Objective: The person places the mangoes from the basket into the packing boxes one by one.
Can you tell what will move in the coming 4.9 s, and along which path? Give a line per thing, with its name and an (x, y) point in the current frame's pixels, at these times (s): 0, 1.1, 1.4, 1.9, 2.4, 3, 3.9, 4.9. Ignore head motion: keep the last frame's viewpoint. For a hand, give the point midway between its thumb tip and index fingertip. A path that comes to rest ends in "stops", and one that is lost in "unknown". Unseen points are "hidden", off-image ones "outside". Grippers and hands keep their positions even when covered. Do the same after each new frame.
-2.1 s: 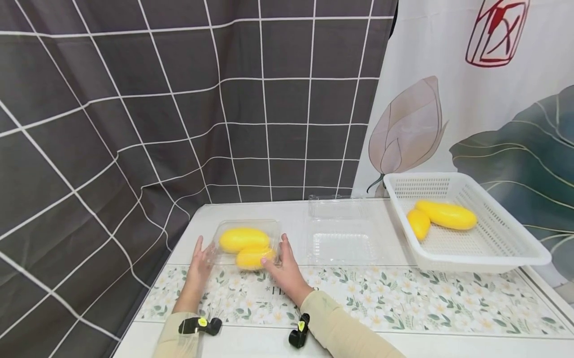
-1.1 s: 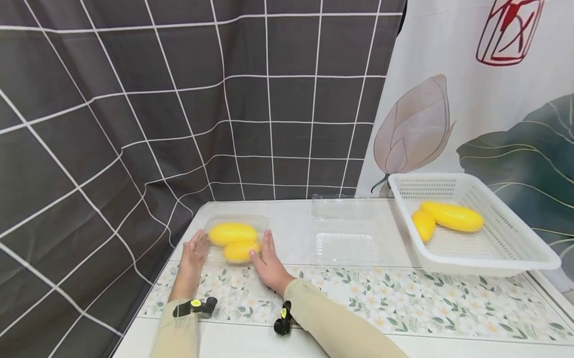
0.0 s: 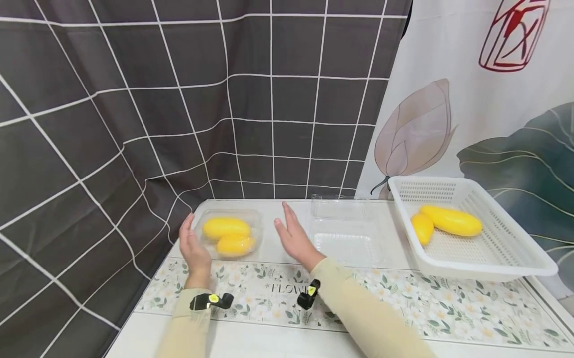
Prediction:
clear plastic clamshell box: (344, 240) (342, 240) (338, 240) (316, 240) stops
left hand: (194, 224) (310, 228) (307, 231) (285, 234) (281, 235) stops
right hand: (283, 209) (381, 219) (379, 222) (355, 223) (351, 225) (362, 200) (413, 158) (423, 234)

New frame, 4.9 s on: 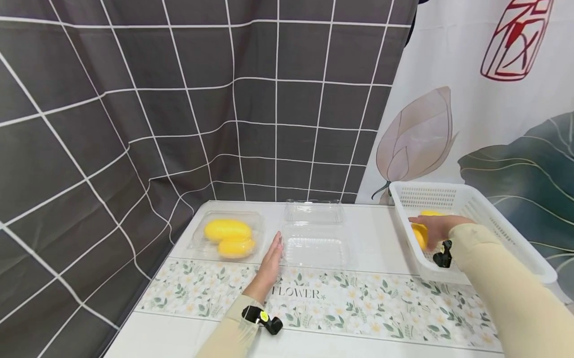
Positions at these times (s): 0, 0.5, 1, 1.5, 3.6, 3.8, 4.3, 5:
small yellow mango: (420, 236) (424, 240) (433, 249) (434, 248) hidden (389, 206) (353, 216) (324, 238)
right hand: (424, 238) (429, 244) (436, 242) (449, 243) unknown

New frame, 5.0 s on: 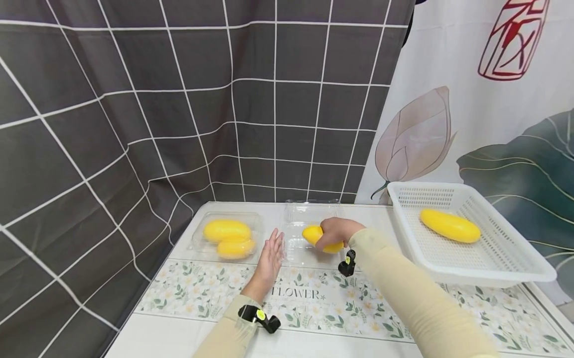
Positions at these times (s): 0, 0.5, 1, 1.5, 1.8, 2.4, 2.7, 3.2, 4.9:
small yellow mango: (323, 239) (316, 250) (310, 251) (305, 251) stops
large yellow mango: (450, 226) (450, 226) (450, 226) (450, 226) (450, 226) (450, 226) (450, 226) (450, 226) (433, 226)
right hand: (324, 245) (316, 253) (309, 253) (304, 255) (305, 253) (336, 202) (373, 181) (426, 194) (442, 230)

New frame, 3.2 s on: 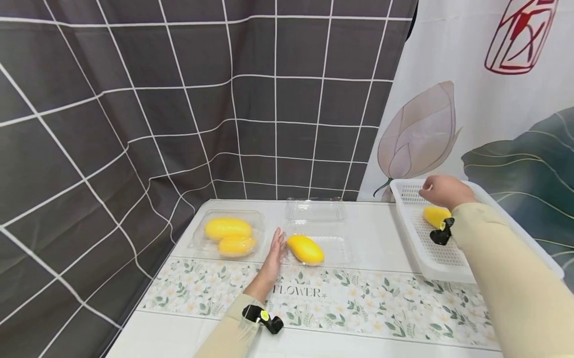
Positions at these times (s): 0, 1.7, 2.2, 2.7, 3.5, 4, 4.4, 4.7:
large yellow mango: (439, 218) (437, 227) hidden hidden (440, 208) (405, 201) (372, 209) (348, 223)
right hand: (429, 192) (446, 228) unknown

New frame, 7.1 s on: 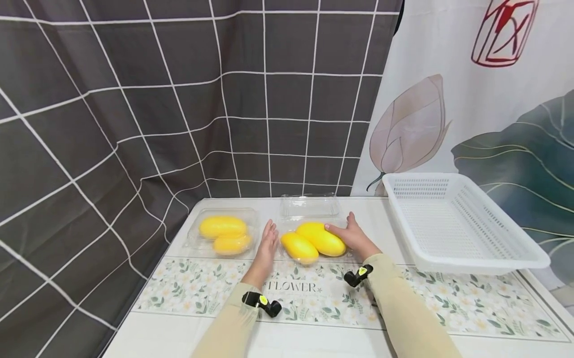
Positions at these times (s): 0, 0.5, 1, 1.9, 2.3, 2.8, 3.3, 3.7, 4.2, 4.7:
left hand: (274, 226) (280, 218) (283, 215) (276, 208) (274, 199) (279, 193) (285, 199) (289, 210) (288, 223) (290, 235)
right hand: (343, 219) (351, 216) (345, 216) (348, 201) (350, 187) (345, 186) (344, 198) (345, 207) (347, 221) (346, 234)

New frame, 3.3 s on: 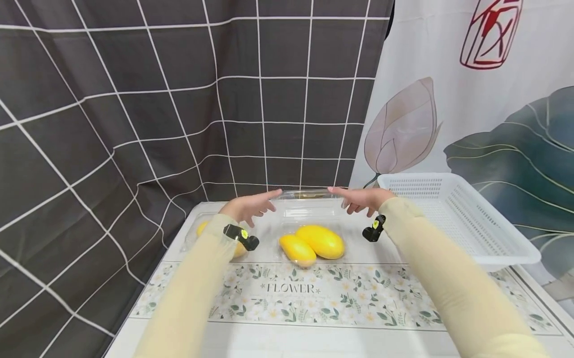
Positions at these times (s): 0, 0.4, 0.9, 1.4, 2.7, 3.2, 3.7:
clear plastic clamshell box: (310, 238) (310, 238) (311, 238) (311, 238) (312, 231) (313, 226) (312, 225)
small yellow mango: (298, 251) (298, 251) (298, 251) (298, 251) (301, 239) (302, 235) (302, 233)
large yellow mango: (320, 242) (320, 242) (320, 242) (320, 242) (321, 230) (321, 225) (320, 225)
left hand: (281, 201) (286, 212) (285, 225) (287, 237) (281, 236) (283, 231) (282, 230)
right hand: (340, 198) (341, 207) (343, 222) (343, 235) (359, 231) (355, 228) (354, 231)

